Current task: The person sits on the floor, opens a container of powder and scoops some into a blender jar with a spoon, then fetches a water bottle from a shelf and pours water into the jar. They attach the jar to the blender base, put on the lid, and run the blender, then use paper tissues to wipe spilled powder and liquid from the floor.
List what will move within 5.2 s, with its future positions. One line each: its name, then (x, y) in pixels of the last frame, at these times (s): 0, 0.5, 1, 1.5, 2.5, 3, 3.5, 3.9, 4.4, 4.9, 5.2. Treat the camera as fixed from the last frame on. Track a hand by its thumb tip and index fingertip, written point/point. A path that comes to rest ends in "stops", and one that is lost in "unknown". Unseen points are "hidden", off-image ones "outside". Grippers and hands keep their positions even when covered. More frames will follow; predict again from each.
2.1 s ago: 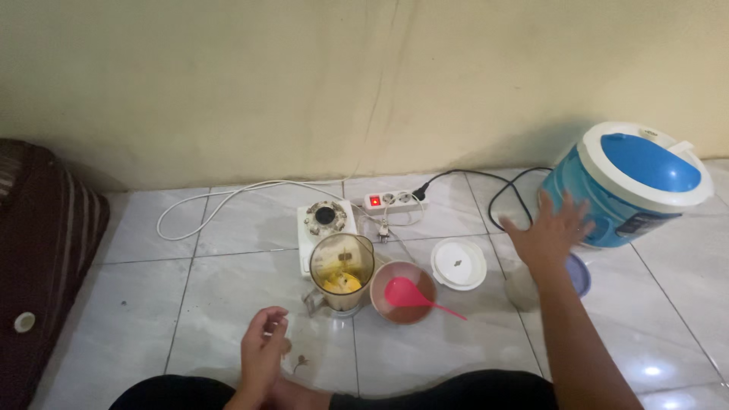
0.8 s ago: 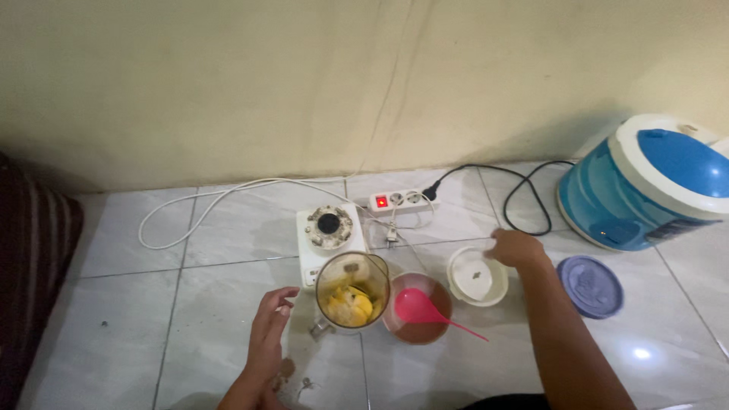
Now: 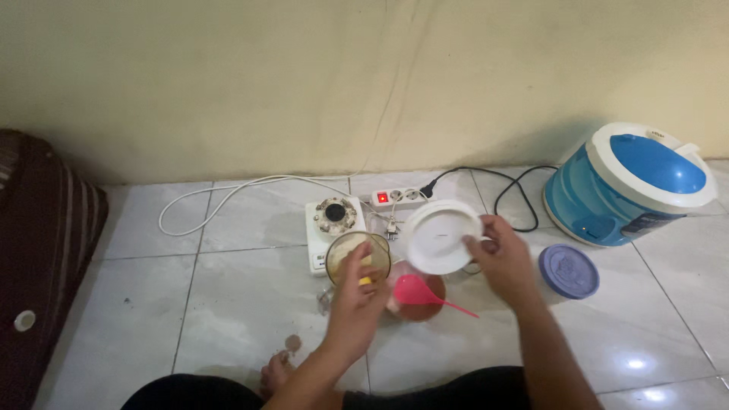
white blender lid: (441, 237) (395, 248) (362, 257) (349, 268) (339, 136) (327, 141) (327, 155) (325, 153) (333, 149) stops
clear blender jar with yellow fruit: (351, 266) (351, 266) (351, 291) (349, 298) (338, 188) (332, 188) stops
left hand: (388, 283)/(367, 245) (359, 236)/(375, 223) (341, 303)/(311, 251) (332, 297)/(324, 266) (309, 166)/(302, 161) (307, 166)/(304, 161) (306, 177)/(304, 174) (305, 178)/(303, 178) (304, 176)/(301, 177) (307, 242)/(264, 217) (347, 246)/(330, 214)
right hand: (467, 242)/(476, 224) (409, 309)/(363, 200) (385, 302)/(332, 242) (377, 312)/(321, 261) (358, 183)/(312, 123) (345, 178)/(306, 129) (339, 192)/(309, 142) (335, 192)/(309, 141) (430, 119)/(439, 57) (471, 219)/(515, 160) (454, 240)/(575, 203)

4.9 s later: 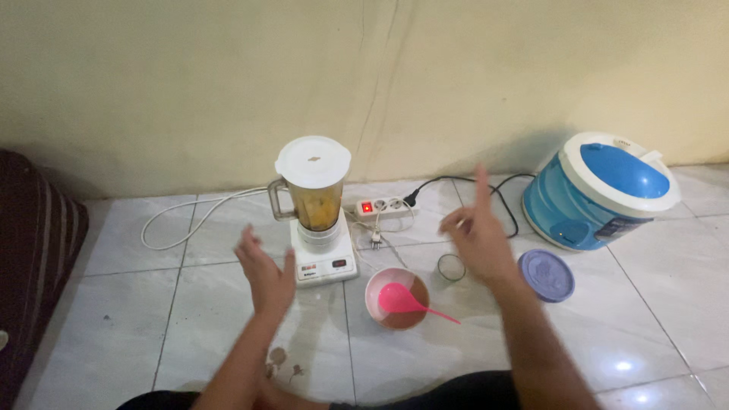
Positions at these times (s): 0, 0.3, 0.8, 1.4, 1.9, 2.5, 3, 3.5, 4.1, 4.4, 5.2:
left hand: (291, 252)/(248, 228) (327, 253)/(309, 222) (332, 260)/(305, 219) (211, 393)/(125, 317) outside/(154, 283) (445, 384)/(417, 262) (539, 202)/(567, 141) (592, 127)/(605, 33) (728, 108)/outside outside unknown
right hand: (449, 225)/(487, 168) (427, 244)/(533, 205) (416, 258)/(477, 215) (404, 393)/(469, 315) (468, 360)/(536, 239) (513, 315)/(610, 248) (596, 229)/(665, 200) (625, 204)/(690, 160) outside outside unknown

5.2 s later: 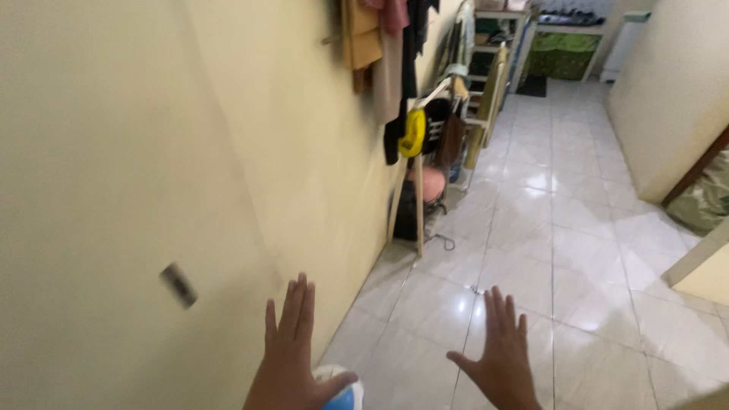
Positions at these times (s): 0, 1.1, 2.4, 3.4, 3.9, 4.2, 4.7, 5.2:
left hand: (352, 379)/(306, 285) (468, 192)/(463, 140) (541, 112)/(532, 83) (565, 51)/(555, 29) (562, 37)/(555, 18) (562, 31)/(554, 14) (560, 12)/outside outside
right hand: (450, 356)/(491, 292) (554, 199)/(610, 165) (612, 130)/(656, 103) (613, 76)/(641, 52) (597, 50)/(619, 30) (591, 53)/(614, 33) (564, 31)/(565, 17) outside

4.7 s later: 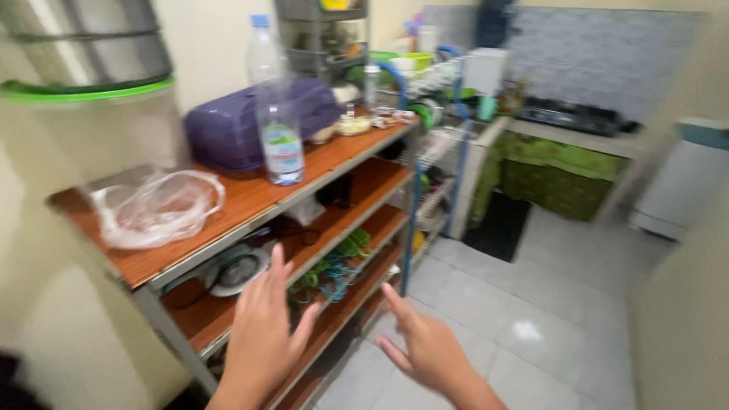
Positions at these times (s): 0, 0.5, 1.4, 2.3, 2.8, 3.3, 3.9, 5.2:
clear water bottle with blue cap: (275, 105) (275, 105) (275, 105) (260, 94) (162, 119) outside hidden hidden
left hand: (316, 307)/(272, 247) (283, 180)/(284, 125) (231, 144)/(213, 137) (274, 133)/(231, 118) (194, 173)/(105, 170) outside unknown
right hand: (382, 342)/(390, 287) (318, 161)/(328, 116) (317, 124)/(303, 123) (263, 167)/(256, 122) (182, 223)/(142, 158) outside unknown

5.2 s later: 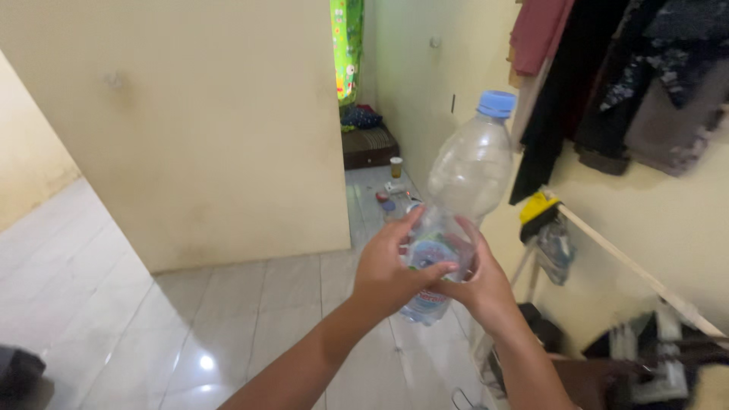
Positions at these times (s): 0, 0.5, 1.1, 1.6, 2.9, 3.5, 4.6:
clear water bottle with blue cap: (456, 208) (399, 134) (388, 117) (383, 95) (386, 78) (385, 75) (376, 82)
left hand: (449, 272)/(418, 208) (402, 173)/(380, 141) (390, 144)/(376, 124) (383, 118)/(373, 102) (388, 88)/(383, 84) (390, 81)/(383, 77) (376, 88)/(377, 84)
right hand: (430, 281)/(457, 215) (392, 189)/(421, 146) (383, 154)/(398, 125) (377, 125)/(392, 104) (382, 96)/(389, 87) (382, 95)/(389, 85) (370, 97)/(383, 90)

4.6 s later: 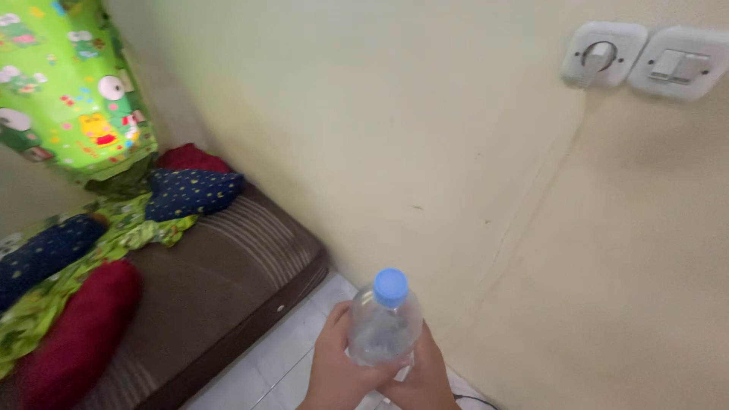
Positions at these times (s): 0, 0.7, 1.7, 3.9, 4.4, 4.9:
clear water bottle with blue cap: (384, 321) (421, 302) (416, 334) hidden outside outside
left hand: (404, 360)/(382, 313) (420, 338)/(419, 291) (401, 356)/(408, 326) unknown
right hand: (367, 373)/(396, 303) (395, 329)/(431, 294) (395, 345)/(422, 329) unknown

